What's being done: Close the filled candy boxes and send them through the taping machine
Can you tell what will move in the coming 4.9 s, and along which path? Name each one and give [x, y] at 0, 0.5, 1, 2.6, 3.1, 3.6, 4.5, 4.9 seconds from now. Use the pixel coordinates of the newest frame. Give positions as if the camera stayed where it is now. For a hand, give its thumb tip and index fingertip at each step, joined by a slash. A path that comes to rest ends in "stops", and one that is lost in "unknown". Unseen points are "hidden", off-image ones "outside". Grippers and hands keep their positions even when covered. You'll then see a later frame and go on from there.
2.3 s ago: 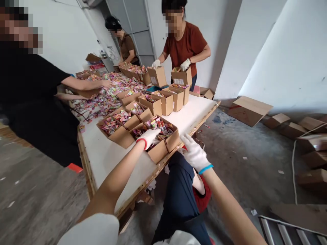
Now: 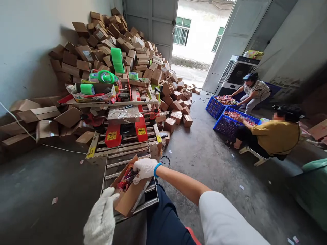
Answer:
cardboard candy box: [128, 186] [135, 188] [129, 194] hidden hidden hidden hidden hidden
cardboard candy box: hidden hidden hidden hidden hidden [120, 204] [128, 195] [127, 196]
right hand: [136, 181]/[135, 171] [138, 168]/[138, 159] [129, 224]/[132, 188] unknown

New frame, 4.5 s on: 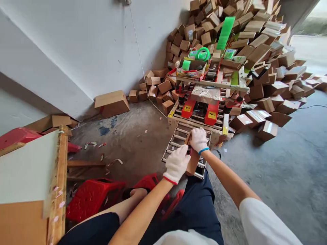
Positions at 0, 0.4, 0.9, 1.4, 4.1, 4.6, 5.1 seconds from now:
cardboard candy box: hidden hidden hidden hidden hidden outside [185, 160]
left hand: [188, 157]/[187, 148] [186, 155]/[185, 147] [180, 151]/[179, 144] [186, 152]/[185, 144] unknown
right hand: [191, 136]/[190, 134] [186, 158]/[189, 145] [192, 150]/[188, 150] [191, 147]/[187, 140] unknown

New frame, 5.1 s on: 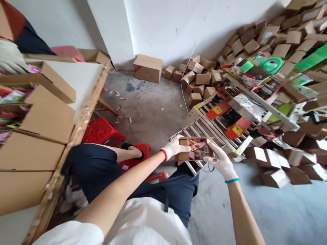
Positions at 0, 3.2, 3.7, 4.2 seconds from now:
cardboard candy box: [23, 191] [192, 144] [197, 155] [200, 155]
left hand: [189, 150]/[185, 140] [172, 157]/[167, 142] [191, 150]/[186, 143] [190, 151]/[185, 141]
right hand: [207, 156]/[210, 143] [206, 148]/[211, 138] [204, 154]/[206, 144] [197, 152]/[192, 145]

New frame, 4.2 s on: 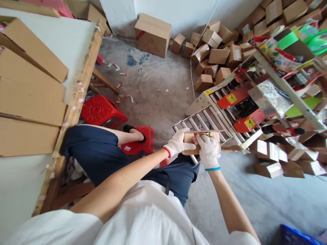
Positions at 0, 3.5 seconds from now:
cardboard candy box: [27, 137] [205, 139]
left hand: [194, 144]/[190, 131] [198, 136]/[191, 127]
right hand: [202, 144]/[197, 136] [211, 145]/[214, 136]

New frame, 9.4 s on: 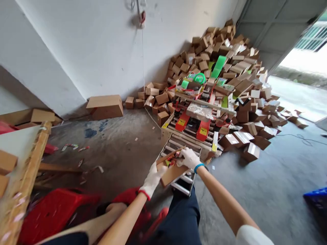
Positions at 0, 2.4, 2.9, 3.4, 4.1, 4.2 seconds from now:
cardboard candy box: hidden hidden [54, 232] [180, 167] [174, 170] [174, 170]
right hand: [180, 160]/[181, 157] outside outside [192, 173]/[192, 154] [182, 168]/[182, 156] [179, 168]/[181, 157]

